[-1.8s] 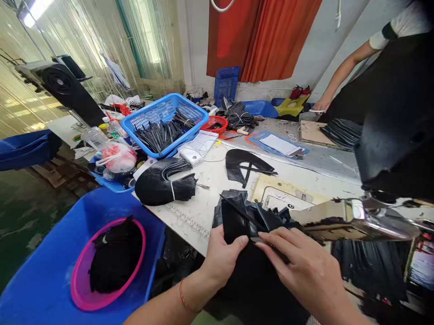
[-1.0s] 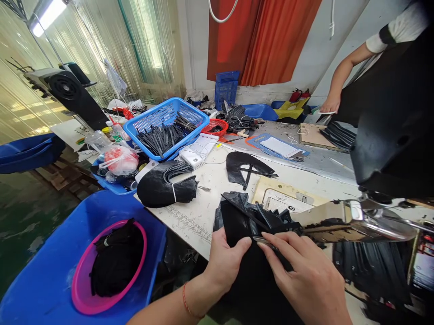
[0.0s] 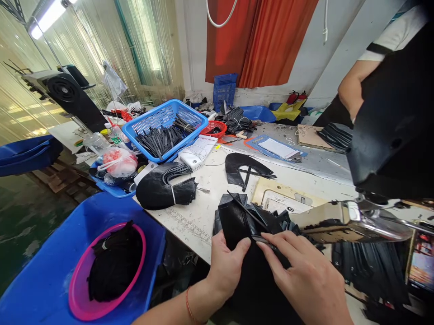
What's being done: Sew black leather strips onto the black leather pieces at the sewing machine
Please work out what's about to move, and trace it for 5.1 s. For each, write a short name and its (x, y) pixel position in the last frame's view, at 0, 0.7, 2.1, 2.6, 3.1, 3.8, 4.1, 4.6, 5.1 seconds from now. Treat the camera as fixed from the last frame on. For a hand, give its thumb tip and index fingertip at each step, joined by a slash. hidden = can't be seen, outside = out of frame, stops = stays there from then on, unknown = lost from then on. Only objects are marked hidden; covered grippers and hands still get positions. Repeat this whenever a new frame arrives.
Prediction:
black leather shoe upper: (244, 247) (244, 247) (227, 236) (227, 236) (227, 236) (227, 236) (227, 236) (227, 236) (247, 251)
thread snips with blue handle: (263, 240) (264, 241) hidden outside outside outside outside (379, 283) (306, 257)
left hand: (253, 236)/(249, 227) (250, 235)/(248, 227) (275, 279)/(276, 265) outside outside outside outside (340, 306)/(322, 293) (256, 246)/(250, 236)
right hand: (264, 241)/(263, 236) (265, 240)/(260, 234) outside outside outside outside/(397, 315) outside/(426, 301) (388, 277)/(367, 263) (288, 244)/(277, 244)

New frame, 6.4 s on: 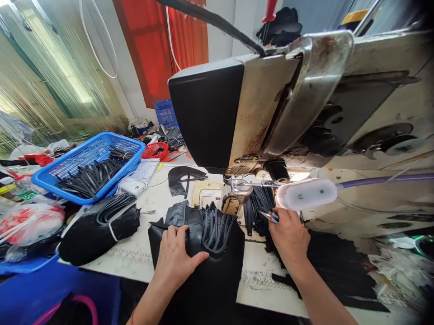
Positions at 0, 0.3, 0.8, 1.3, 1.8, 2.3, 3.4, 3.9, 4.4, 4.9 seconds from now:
black leather shoe upper: (182, 244) (182, 244) (187, 250) (196, 253) (191, 260) (182, 244) (179, 241) stops
thread snips with blue handle: (271, 217) (266, 226) (249, 249) (261, 242) (235, 255) (199, 246) (195, 242) stops
left hand: (201, 249)/(188, 228) (193, 244)/(184, 223) (189, 243)/(180, 222) (160, 246)/(173, 238) (171, 250)/(181, 249) (186, 251)/(185, 239) (184, 246)/(181, 236) (185, 245)/(184, 241) (186, 243)/(186, 238) (186, 243)/(187, 239)
right hand: (273, 213)/(273, 212) (262, 218)/(262, 214) (235, 238)/(234, 243) (245, 236)/(231, 234) (210, 261)/(211, 259) (203, 248)/(198, 239) (196, 247)/(194, 240) stops

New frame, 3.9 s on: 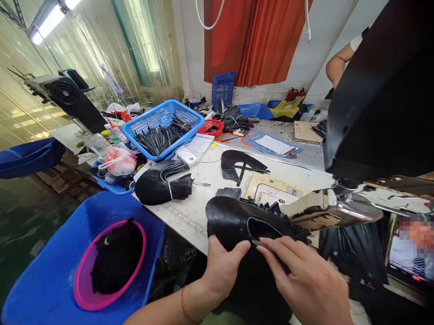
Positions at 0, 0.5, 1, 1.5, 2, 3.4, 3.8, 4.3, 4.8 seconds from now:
thread snips with blue handle: (261, 243) (263, 241) (262, 242) (264, 243) (264, 243) (293, 287) (270, 249) (263, 244) (267, 243)
left hand: (251, 239)/(242, 231) (253, 237)/(246, 230) (252, 238)/(248, 231) (257, 240)/(252, 233) (256, 239)/(250, 231) (249, 234)/(250, 232) (254, 241)/(251, 224) stops
right hand: (265, 246)/(262, 241) (267, 246)/(262, 237) (268, 246)/(263, 239) (268, 243)/(264, 239) (267, 245)/(263, 237) (267, 258)/(269, 273) (274, 253)/(266, 235) (271, 249)/(264, 238) (275, 246)/(268, 238)

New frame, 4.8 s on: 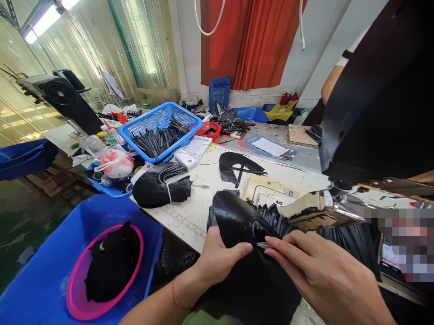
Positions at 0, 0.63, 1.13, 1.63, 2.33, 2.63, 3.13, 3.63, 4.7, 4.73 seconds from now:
black leather shoe upper: (244, 232) (243, 233) (247, 241) (212, 236) (253, 258) (251, 255) (256, 256) (261, 255) (265, 260) (265, 261)
thread snips with blue handle: (267, 245) (262, 248) (296, 280) outside (287, 280) (277, 265) (281, 274) (303, 270) (276, 260) (276, 260)
left hand: (257, 245)/(252, 229) (256, 248)/(254, 232) (258, 256)/(253, 247) (214, 241)/(213, 230) (250, 281)/(263, 282) (251, 281)/(260, 280) (260, 282)/(266, 280) (258, 265)/(267, 264) (258, 266)/(267, 275) (258, 266)/(267, 275)
right hand: (276, 248)/(268, 239) (265, 245)/(264, 244) (267, 262)/(267, 277) outside (288, 289)/(280, 267) (278, 273)/(272, 255) (265, 273)/(266, 248) (280, 269)/(282, 251) (281, 268)/(275, 258) (281, 268)/(276, 257)

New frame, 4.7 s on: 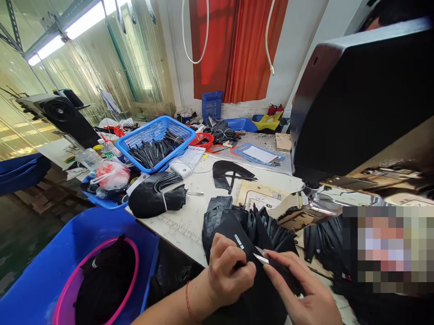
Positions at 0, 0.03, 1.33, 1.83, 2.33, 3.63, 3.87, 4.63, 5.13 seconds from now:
black leather shoe upper: (252, 257) (252, 257) (265, 266) (259, 265) (259, 266) (264, 255) (268, 257) (259, 272) (260, 277)
thread snips with blue handle: (263, 257) (263, 257) (298, 261) (279, 246) (277, 245) (300, 273) (307, 271) (280, 252) (267, 249)
left hand: (246, 263)/(254, 271) (246, 263)/(254, 271) (261, 250)/(264, 236) (261, 251)/(263, 231) (259, 248)/(260, 227) (253, 245)/(256, 256) (255, 243)/(258, 255) (252, 248)/(256, 253) (255, 251)/(257, 260)
right hand: (267, 264)/(263, 255) (267, 264)/(263, 255) (283, 248)/(284, 238) (276, 252)/(273, 235) (273, 249)/(271, 237) (270, 249)/(261, 246) (274, 246)/(265, 241) (286, 259)/(277, 243) (268, 247)/(266, 248)

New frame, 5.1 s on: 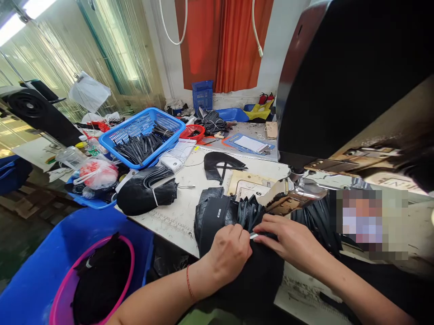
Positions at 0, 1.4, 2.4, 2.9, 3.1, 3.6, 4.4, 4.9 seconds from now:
black leather shoe upper: (250, 262) (239, 250) (196, 205) (187, 200) (190, 207) (181, 239) (225, 236) (233, 241)
thread snips with blue handle: (256, 236) (273, 239) (215, 197) (205, 171) (205, 169) (208, 228) (249, 281) (257, 276)
left hand: (245, 238)/(247, 247) (242, 231)/(237, 221) (188, 195)/(184, 191) (177, 193)/(179, 177) (177, 191)/(180, 176) (174, 216)/(176, 226) (232, 260)/(232, 269) (241, 268)/(242, 274)
right hand: (258, 234)/(256, 234) (256, 233)/(243, 227) (196, 199)/(201, 205) (181, 189)/(183, 193) (179, 188)/(180, 191) (199, 202)/(186, 205) (265, 269)/(240, 255) (259, 262)/(251, 268)

